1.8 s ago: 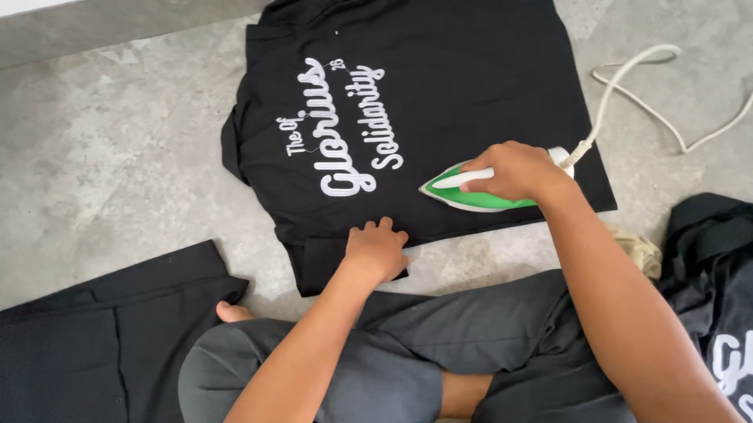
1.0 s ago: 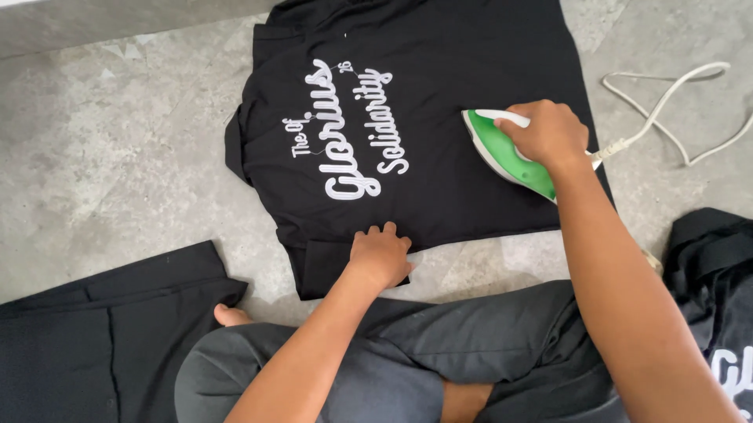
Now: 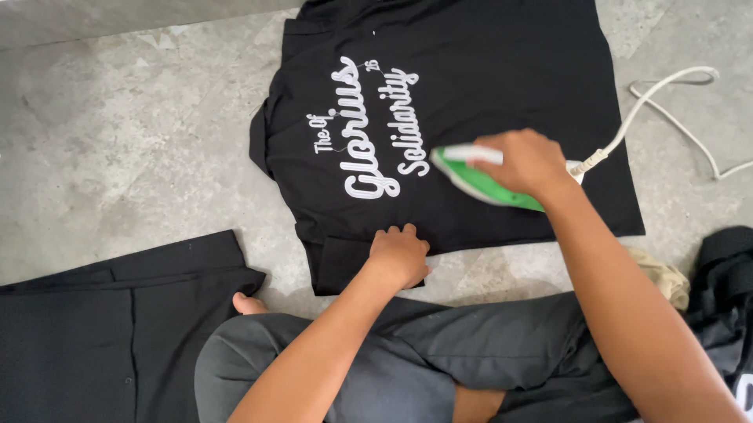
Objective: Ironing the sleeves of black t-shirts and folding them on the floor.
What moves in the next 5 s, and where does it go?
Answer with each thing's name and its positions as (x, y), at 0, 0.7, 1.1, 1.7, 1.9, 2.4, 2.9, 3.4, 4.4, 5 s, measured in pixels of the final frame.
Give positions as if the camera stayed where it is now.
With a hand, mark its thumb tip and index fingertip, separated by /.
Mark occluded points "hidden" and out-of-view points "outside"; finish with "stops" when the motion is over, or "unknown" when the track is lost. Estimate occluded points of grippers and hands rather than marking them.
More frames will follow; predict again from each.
green and white clothes iron: (501, 179) (495, 181) (495, 200) (513, 211) (535, 199) (489, 194) (520, 187) (519, 178) (556, 161) (543, 187)
left hand: (424, 267)/(419, 250) (425, 266)/(422, 245) (371, 226)/(358, 219) (379, 223)/(371, 216) (422, 263)/(421, 242) (433, 291)/(431, 264) (450, 287)/(455, 255) stops
right hand: (478, 161)/(477, 149) (467, 166)/(466, 153) (470, 207)/(468, 193) (494, 241)/(490, 219) (517, 200)/(517, 184) (464, 188)/(465, 174) (497, 181)/(496, 169) (500, 162)/(501, 152) (542, 157)/(542, 143) (532, 209)/(525, 196)

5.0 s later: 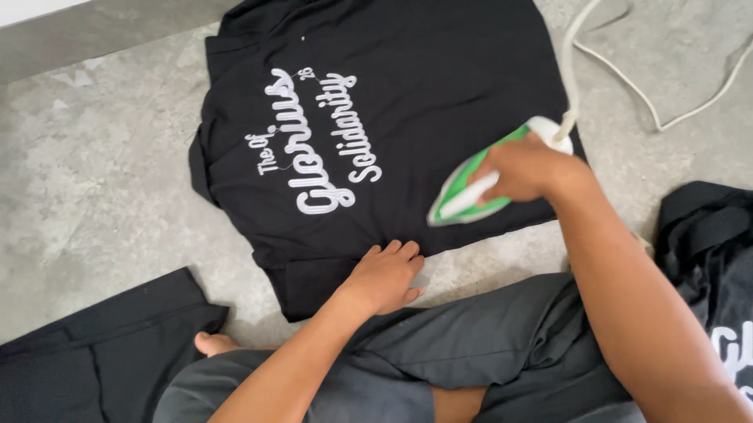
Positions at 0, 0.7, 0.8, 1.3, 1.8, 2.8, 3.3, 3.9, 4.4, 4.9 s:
green and white clothes iron: (494, 176) (456, 197) (451, 196) (441, 185) (427, 188) (381, 189) (353, 178) (305, 192) (308, 206) (311, 182)
left hand: (418, 290)/(419, 262) (253, 229)/(227, 234) (237, 228)/(210, 232) (233, 221)/(232, 229) (274, 236)/(262, 240) (311, 261)/(306, 265) (315, 256)/(306, 258) (219, 210)/(221, 216) (210, 208)/(215, 211) (211, 207)/(210, 208)
right hand: (487, 200)/(479, 188) (441, 195)/(438, 180) (432, 188)/(434, 172) (419, 164)/(433, 152) (406, 171)/(417, 156) (363, 185)/(364, 167) (329, 167)/(332, 153) (274, 182)/(278, 167) (276, 201)/(283, 186) (281, 167)/(285, 152)

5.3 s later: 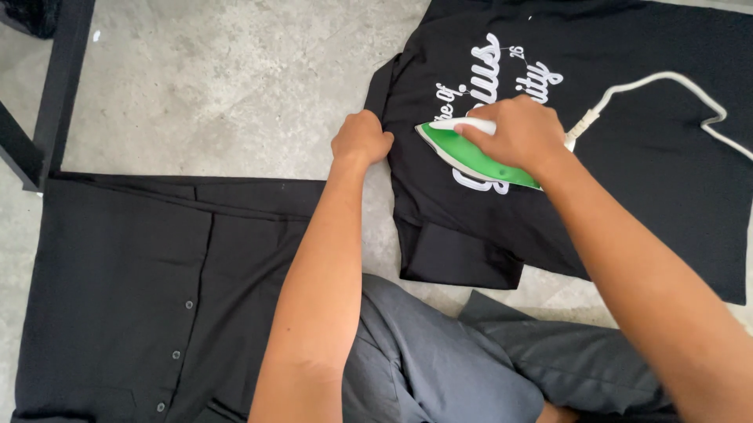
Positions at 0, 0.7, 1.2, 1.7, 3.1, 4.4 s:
green and white clothes iron: (486, 153) (491, 187) (487, 188) (474, 189) (482, 189) (480, 160)
left hand: (378, 136)/(376, 139) (413, 201)/(387, 210) (399, 193)/(385, 196) (393, 155)/(385, 156) (383, 154)/(382, 153) (381, 147)/(378, 155)
right hand: (469, 129)/(470, 121) (468, 177)/(471, 165) (466, 180)/(466, 170) (450, 179)/(454, 171) (464, 194)/(460, 182) (457, 150)/(461, 142)

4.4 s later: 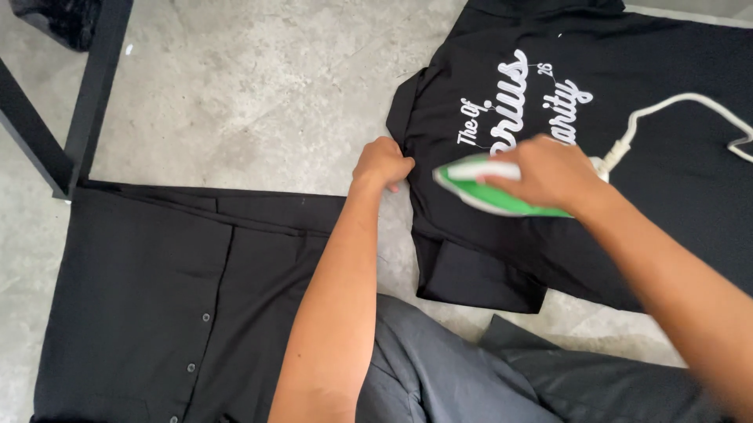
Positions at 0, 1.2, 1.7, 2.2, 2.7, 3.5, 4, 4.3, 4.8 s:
green and white clothes iron: (511, 188) (575, 254) (559, 223) (511, 178) (499, 169) (503, 196) (504, 197) (503, 199) (495, 204)
left hand: (405, 165)/(400, 173) (409, 162)/(406, 169) (407, 156)/(404, 166) (406, 146)/(400, 156) (404, 146)/(400, 157) (414, 191)/(404, 189) (411, 179)/(399, 184) (409, 170)/(404, 173) (412, 148)/(405, 150)
right hand: (487, 176)/(490, 167) (559, 252)/(556, 237) (539, 206)/(542, 191) (488, 154)/(492, 147) (468, 139)/(474, 134) (474, 179)/(478, 171) (473, 186)/(475, 176) (471, 195)/(472, 184) (466, 204)/(466, 190)

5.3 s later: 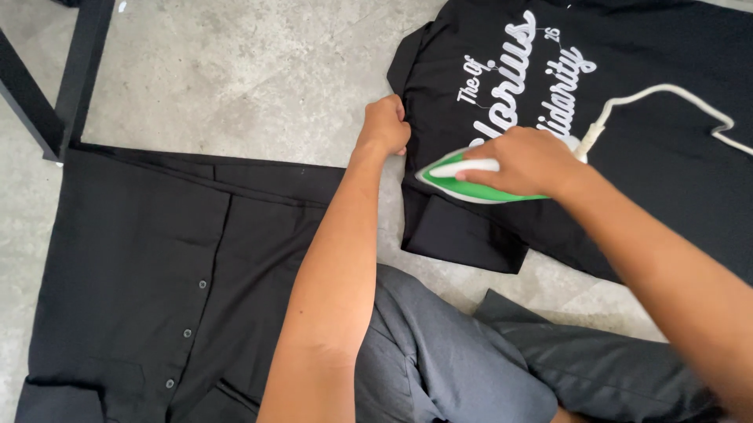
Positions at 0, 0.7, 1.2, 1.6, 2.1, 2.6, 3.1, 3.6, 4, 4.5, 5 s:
green and white clothes iron: (492, 176) (497, 166) (497, 170) (499, 177) (497, 172) (498, 169) (498, 178) (508, 187) (546, 204) (532, 198) (498, 134)
left hand: (397, 125)/(402, 123) (405, 126)/(400, 134) (403, 120)/(398, 134) (402, 168)/(396, 168) (406, 160)/(402, 164) (417, 122)/(407, 127) (415, 123)/(410, 126) (414, 124)/(409, 128) (411, 126)/(404, 125) (407, 125)/(402, 128) (397, 131)/(392, 125)
right hand: (462, 174)/(464, 163) (474, 139)/(479, 133) (471, 157)/(475, 150) (470, 170)/(475, 160) (468, 155)/(472, 149) (466, 150)/(473, 141) (469, 177)/(472, 165) (475, 180)/(481, 168) (522, 189)/(532, 174) (504, 185)/(508, 173) (473, 100)/(477, 101)

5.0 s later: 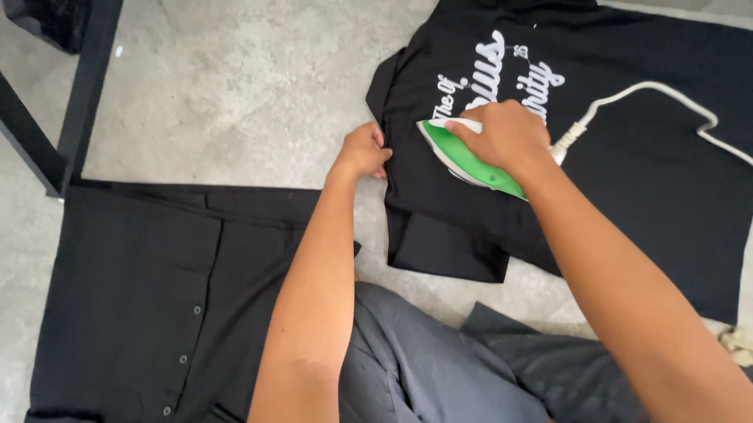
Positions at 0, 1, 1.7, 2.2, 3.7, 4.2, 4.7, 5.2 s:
green and white clothes iron: (482, 157) (485, 168) (484, 192) (495, 177) (588, 218) (621, 235) (640, 213) (679, 219)
left hand: (386, 155)/(381, 149) (385, 151)/(380, 147) (383, 148)/(379, 144) (385, 149)/(380, 144) (381, 152)/(374, 143) (379, 152)/(364, 143) (491, 194)/(488, 168) (503, 186)/(498, 161)
right hand: (455, 126)/(461, 126) (456, 146)/(462, 143) (456, 181)/(461, 173) (470, 155)/(476, 149) (559, 211)/(557, 201) (586, 223)/(590, 215) (620, 184)/(629, 180) (662, 195)/(663, 195)

